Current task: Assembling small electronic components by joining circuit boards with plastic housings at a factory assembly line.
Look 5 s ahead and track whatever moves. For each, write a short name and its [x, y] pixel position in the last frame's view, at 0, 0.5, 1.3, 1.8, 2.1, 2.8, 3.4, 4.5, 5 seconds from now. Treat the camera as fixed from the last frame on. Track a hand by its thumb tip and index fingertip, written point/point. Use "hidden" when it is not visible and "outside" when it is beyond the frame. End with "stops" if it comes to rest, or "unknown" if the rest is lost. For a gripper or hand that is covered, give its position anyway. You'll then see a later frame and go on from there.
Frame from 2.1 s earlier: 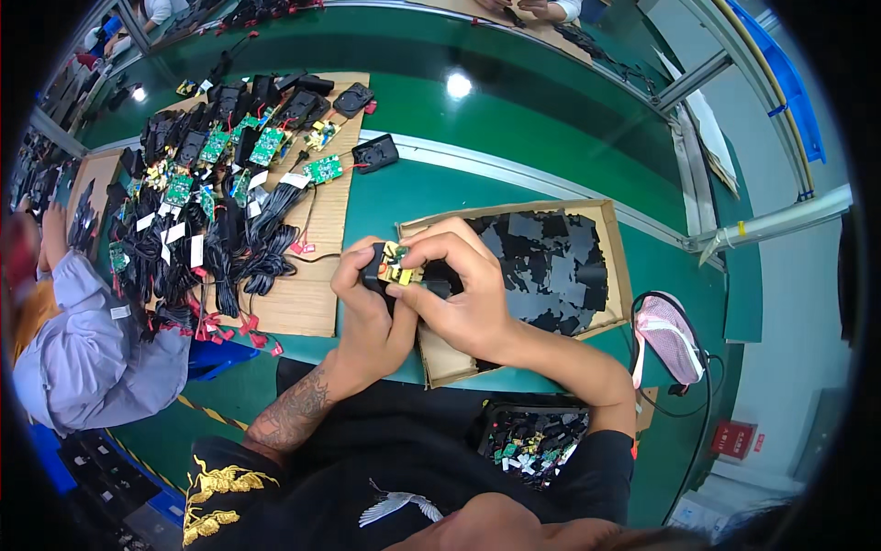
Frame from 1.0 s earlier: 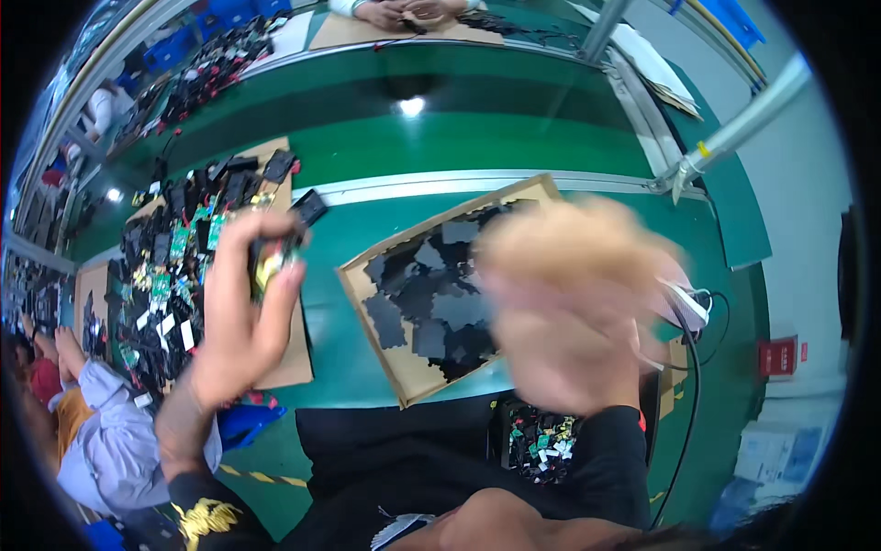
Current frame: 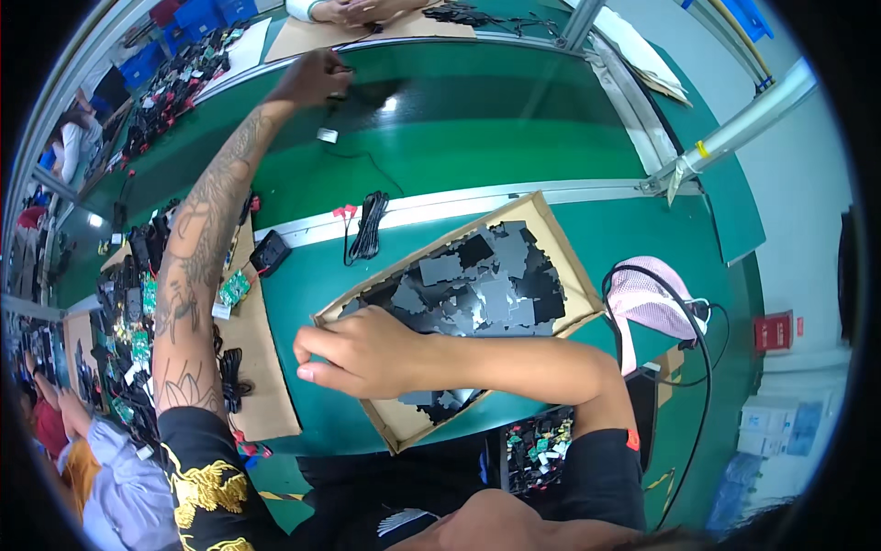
black adapter with circuit board and cable: [337, 85] [320, 15] [236, 129] [232, 134] [217, 138] stops
black adapter with circuit board and cable: [234, 288] [234, 288] [234, 288] [257, 271] [271, 261] [260, 280] [119, 251] hidden [184, 163]
left hand: [353, 71]/[341, 71] [321, 0]/[326, 3] [336, 177]/[363, 151] [390, 119]/[394, 92] [280, 219]/[272, 195] [311, 268]/[280, 225] [111, 250]/[121, 217] unknown
right hand: [310, 370]/[315, 354] [312, 373]/[326, 361] [306, 377]/[325, 360] [320, 375]/[336, 360] [316, 374]/[331, 359] [337, 334]/[328, 315] [312, 355]/[316, 341] [310, 347]/[321, 331] [309, 367]/[319, 348]

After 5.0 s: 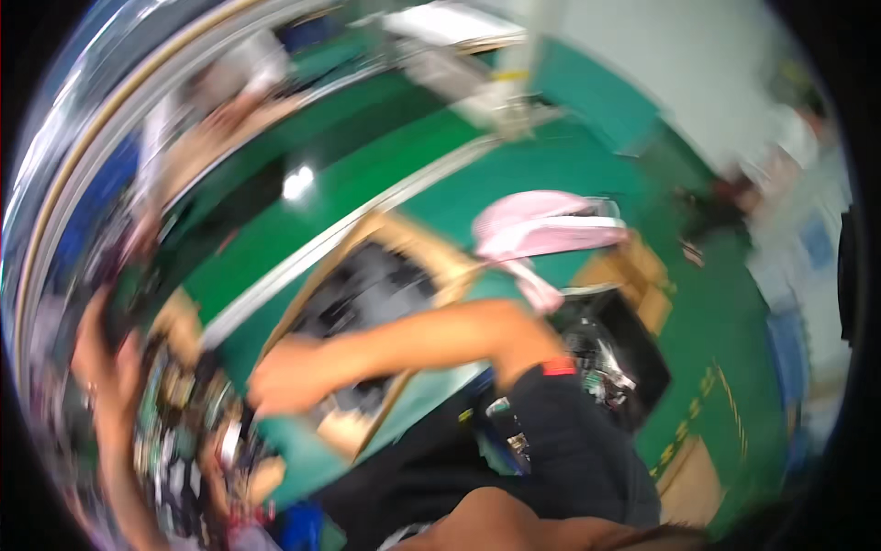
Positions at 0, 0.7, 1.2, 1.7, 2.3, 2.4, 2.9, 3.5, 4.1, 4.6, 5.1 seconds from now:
black adapter with circuit board and cable: [116, 320] [232, 401] [227, 387] [224, 375] [211, 355] [210, 353] [211, 353] [221, 379] [263, 486] [271, 492] [246, 474]
black housing with wired yellow-component board: hidden hidden hidden [189, 398] [189, 398] [189, 398] [200, 384] [178, 388] [188, 373] stops
small black insulating sheet: hidden hidden hidden hidden hidden hidden hidden hidden hidden [318, 378] [290, 440]
left hand: [96, 380]/[75, 352] [250, 403]/[212, 373] [241, 397]/[203, 372] [274, 482]/[255, 440] [220, 469]/[201, 458] [223, 460]/[200, 450] [204, 400]/[189, 370] [199, 417]/[172, 389] [298, 527]/[285, 512] [296, 533]/[274, 515] [280, 512]/[259, 481]
right hand: [262, 433]/[268, 418] [253, 380]/[232, 352] [256, 406]/[240, 380] [238, 363]/[236, 357] [231, 322]/[234, 323] [231, 320]/[233, 322] [228, 330]/[227, 327] [235, 361]/[236, 359] [262, 479]/[232, 465] [336, 395]/[316, 360] [314, 438]/[290, 445]

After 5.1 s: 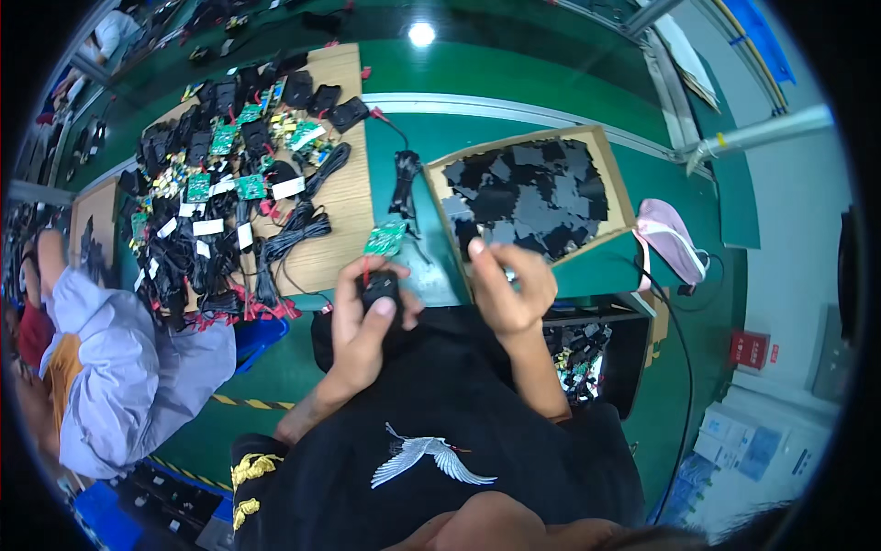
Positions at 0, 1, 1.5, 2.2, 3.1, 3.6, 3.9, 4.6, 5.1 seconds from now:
black adapter with circuit board and cable: [385, 241] [412, 173] [415, 175] [399, 169] [374, 228] [387, 247] [382, 253] stops
small black insulating sheet: [468, 237] [399, 220] [390, 227] [382, 217] hidden hidden hidden hidden hidden
left hand: [390, 301]/[381, 256] [420, 263]/[403, 192] [408, 268]/[405, 195] [394, 235]/[394, 192] [376, 247]/[378, 226] [354, 252]/[351, 223] [358, 246]/[345, 211] [382, 255]/[369, 214] [396, 263]/[386, 219]
right hand: [484, 251]/[477, 242] [413, 228]/[415, 204] [405, 234]/[402, 212] [409, 232]/[392, 209] [394, 241]/[374, 213] [406, 254]/[396, 241] [382, 286]/[392, 244] [380, 279]/[389, 244] [378, 278]/[393, 223]

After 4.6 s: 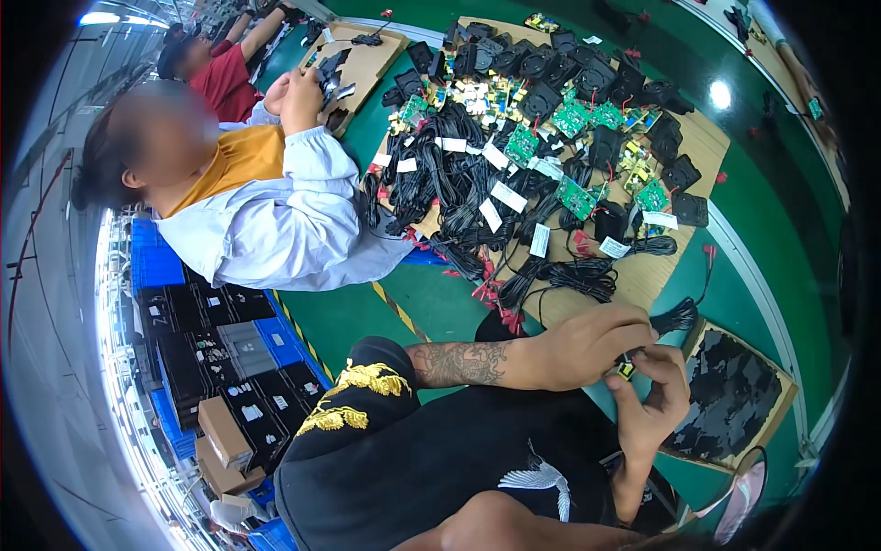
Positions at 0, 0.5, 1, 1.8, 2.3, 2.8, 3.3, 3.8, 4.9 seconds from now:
left hand: [622, 362]/[649, 337] [623, 374]/[651, 345] [626, 374]/[646, 343] [625, 366]/[645, 340] [618, 382]/[624, 362] [626, 379]/[626, 361] [629, 381]/[638, 352] [621, 365]/[643, 348] [612, 383]/[636, 331]
right hand: [605, 379]/[637, 366] [606, 380]/[655, 360] [604, 381]/[652, 373] [604, 384]/[640, 359] [594, 400]/[621, 378] [605, 378]/[629, 381] [598, 390]/[637, 374] [599, 386]/[636, 369] [615, 371]/[628, 348]

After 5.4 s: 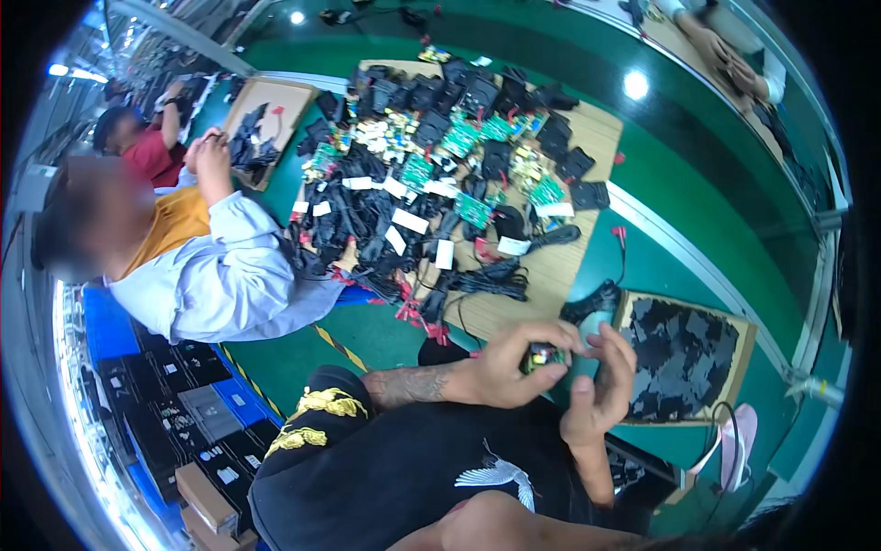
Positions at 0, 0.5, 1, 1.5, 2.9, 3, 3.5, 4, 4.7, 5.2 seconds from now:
black adapter with circuit board and cable: [545, 358] [565, 349] [572, 274] [768, 189] [593, 69] stops
black adapter with circuit board and cable: [546, 193] [546, 193] hidden hidden [546, 192] [548, 197] [533, 205] [545, 211] [558, 315] [609, 312]
black housing with wired yellow-component board: [589, 196] [589, 196] [589, 196] [589, 196] [589, 196] [596, 204] [595, 219] [602, 224] [597, 215] [597, 215]
left hand: [562, 374]/[567, 339] [579, 386]/[586, 316] [632, 320]/[629, 263] [790, 221]/[801, 197] [505, 239]/[513, 197] [502, 229]/[517, 192] [491, 214]/[482, 202] [506, 245]/[494, 236] [542, 372]/[562, 364] [538, 350]/[541, 323]
right hand: [580, 377]/[604, 339] [628, 437]/[608, 396] [689, 537]/[655, 527] [609, 481]/[612, 442] [634, 409]/[602, 411] [624, 409]/[596, 410] [586, 405]/[573, 405] [566, 403]/[558, 402] [539, 377]/[565, 358] [621, 365]/[581, 366]

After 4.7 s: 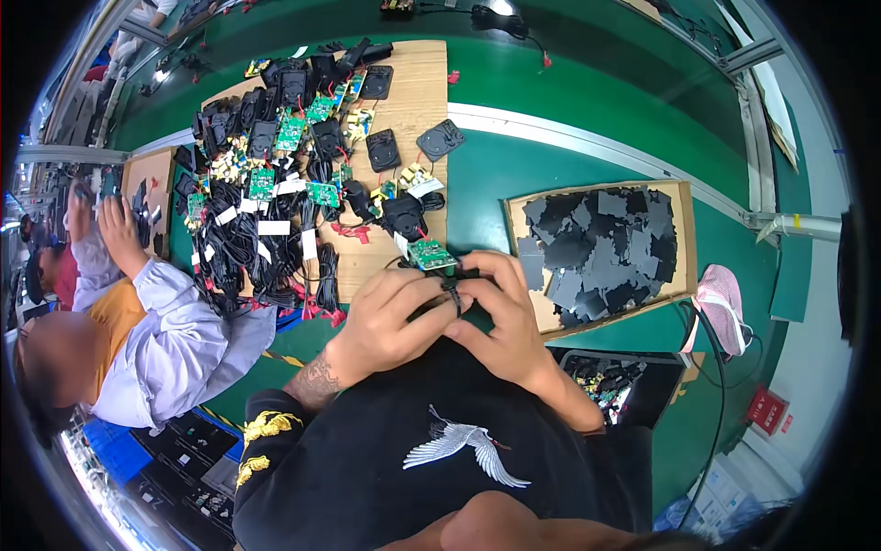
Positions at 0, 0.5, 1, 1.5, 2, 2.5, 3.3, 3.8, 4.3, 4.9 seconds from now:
black adapter with circuit board and cable: [431, 255] [476, 230] [536, 239] [563, 250] [462, 365] [498, 336] [488, 344] [476, 360] [480, 358] [464, 293]
bundled black cable with white label: hidden [424, 283] [435, 273] [343, 237] [360, 276] stops
left hand: [444, 317]/[455, 302] [439, 296]/[429, 269] [391, 265]/[396, 258] [349, 229]/[327, 214] [442, 370]/[467, 281] [470, 368]/[488, 273] [441, 346]/[472, 305] [440, 385]/[454, 359] [441, 384]/[454, 356] [442, 340]/[445, 318]
right hand: [444, 324]/[463, 293] [509, 280]/[476, 296] [519, 294]/[503, 316] [559, 285]/[554, 320] [493, 444]/[540, 391] [590, 339]/[557, 340] [565, 246]/[568, 247] [594, 252]/[606, 224] [597, 262]/[610, 224] [589, 239]/[612, 204]

